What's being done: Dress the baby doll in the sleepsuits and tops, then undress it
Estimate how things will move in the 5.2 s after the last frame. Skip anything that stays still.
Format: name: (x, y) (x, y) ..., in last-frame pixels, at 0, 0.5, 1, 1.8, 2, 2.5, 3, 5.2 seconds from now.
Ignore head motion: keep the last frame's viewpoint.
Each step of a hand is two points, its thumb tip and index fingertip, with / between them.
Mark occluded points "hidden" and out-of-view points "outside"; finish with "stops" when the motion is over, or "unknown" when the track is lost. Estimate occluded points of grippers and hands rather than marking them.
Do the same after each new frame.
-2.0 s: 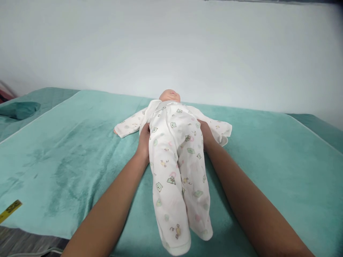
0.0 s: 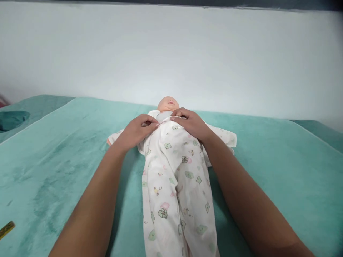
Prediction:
white printed baby pants: (177, 180) (177, 173) (177, 175) (176, 174) (175, 176) (176, 189) (175, 188) (184, 173)
left hand: (160, 124)/(158, 126) (161, 110)/(161, 115) (161, 118)/(160, 124) (157, 118)/(157, 120) (149, 126)/(150, 124) outside outside (162, 158)/(163, 153)
right hand: (173, 119)/(180, 123) (181, 114)/(189, 121) (184, 114)/(191, 120) (185, 118)/(187, 118) (189, 125)/(185, 118) (203, 233)/(198, 208) outside unknown

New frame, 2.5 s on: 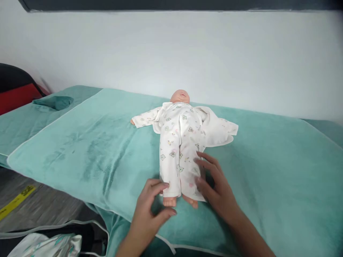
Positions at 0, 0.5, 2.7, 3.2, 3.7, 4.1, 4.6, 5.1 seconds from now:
white printed baby pants: (181, 150) (180, 150) (187, 145) (186, 147) (185, 147) (182, 155) stops
white printed baby top: (210, 127) (210, 127) (210, 127) (210, 127) (210, 127) (210, 127) (208, 127) (186, 120)
left hand: (172, 203)/(169, 186) (166, 197)/(171, 190) (171, 135)/(172, 133) (169, 134)/(173, 133) unknown
right hand: (196, 177)/(195, 161) (193, 200)/(189, 194) unknown

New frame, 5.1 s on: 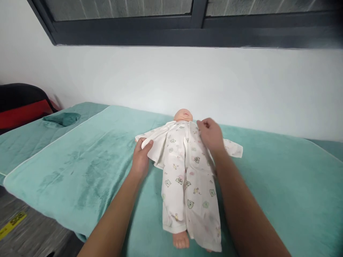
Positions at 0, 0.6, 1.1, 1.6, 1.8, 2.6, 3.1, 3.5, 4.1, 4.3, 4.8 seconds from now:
left hand: (153, 141)/(148, 145) (177, 124)/(179, 126) (181, 119)/(182, 121) (185, 119)/(185, 120) (185, 120)/(186, 120) (184, 121)/(186, 119) (182, 120)/(185, 121) (183, 121)/(186, 121) (185, 119)/(187, 122) (187, 121)/(187, 121) (182, 125)/(185, 120)
right hand: (195, 123)/(198, 131) (188, 126)/(192, 132) (192, 120)/(190, 122) (189, 120)/(188, 120) (190, 119)/(189, 120) (189, 122)/(188, 121) (190, 121)/(190, 121) (189, 122)/(190, 121) (187, 123)/(187, 121) stops

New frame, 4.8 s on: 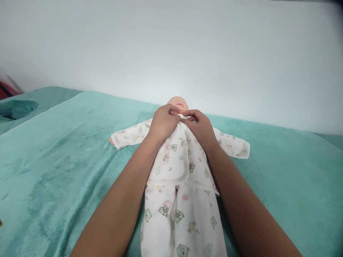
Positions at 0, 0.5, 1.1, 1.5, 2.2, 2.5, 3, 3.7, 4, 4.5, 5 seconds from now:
left hand: (177, 120)/(180, 113) (178, 118)/(180, 112) (178, 117)/(181, 112) (178, 117)/(181, 112) (177, 116)/(176, 121) (177, 115)/(175, 122) (174, 124)/(178, 129) (178, 132)/(179, 133) (178, 130)/(179, 132) (180, 131)/(179, 134) (179, 136)/(179, 128)
right hand: (182, 121)/(183, 116) (184, 120)/(182, 117) (185, 119)/(182, 117) (185, 119)/(183, 117) (187, 120)/(183, 119) (187, 120)/(186, 117) (177, 125)/(187, 133) (187, 136)/(186, 134) (187, 136)/(186, 131) (181, 139)/(184, 131) (178, 142)/(182, 131)

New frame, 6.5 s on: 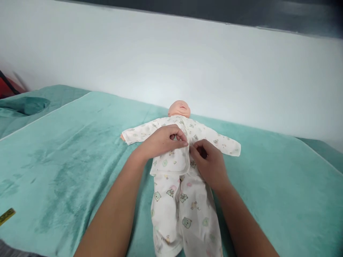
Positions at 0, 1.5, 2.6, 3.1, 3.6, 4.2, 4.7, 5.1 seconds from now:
left hand: (188, 143)/(185, 144) (193, 144)/(189, 145) (189, 144)/(186, 145) (185, 145)/(187, 141) (183, 146)/(187, 141) (185, 145)/(185, 142) (180, 149)/(186, 146) (159, 176)/(165, 171)
right hand: (192, 147)/(194, 153) (192, 149)/(193, 150) (188, 150)/(192, 144) (187, 151)/(190, 144) (187, 151)/(190, 145) (189, 145)/(190, 147) (192, 147)/(192, 147) (188, 177)/(194, 155)

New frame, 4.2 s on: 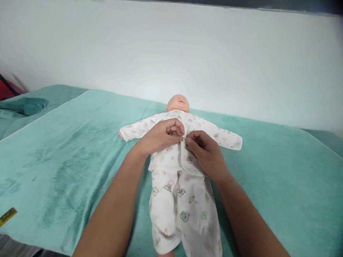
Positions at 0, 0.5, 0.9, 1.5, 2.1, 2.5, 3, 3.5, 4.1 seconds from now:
left hand: (182, 140)/(182, 137) (177, 144)/(183, 141) (156, 172)/(162, 167) (145, 175)/(150, 176) (160, 174)/(165, 166) (168, 175)/(169, 172) (157, 168)/(159, 170) (154, 160)/(153, 171) (122, 131)/(122, 120)
right hand: (186, 140)/(187, 142) (190, 142)/(190, 142) (186, 172)/(191, 150) (212, 179)/(209, 175) (206, 176)/(202, 169) (192, 174)/(190, 179) (188, 175)/(180, 167) (189, 173)/(182, 177) (225, 139)/(228, 133)

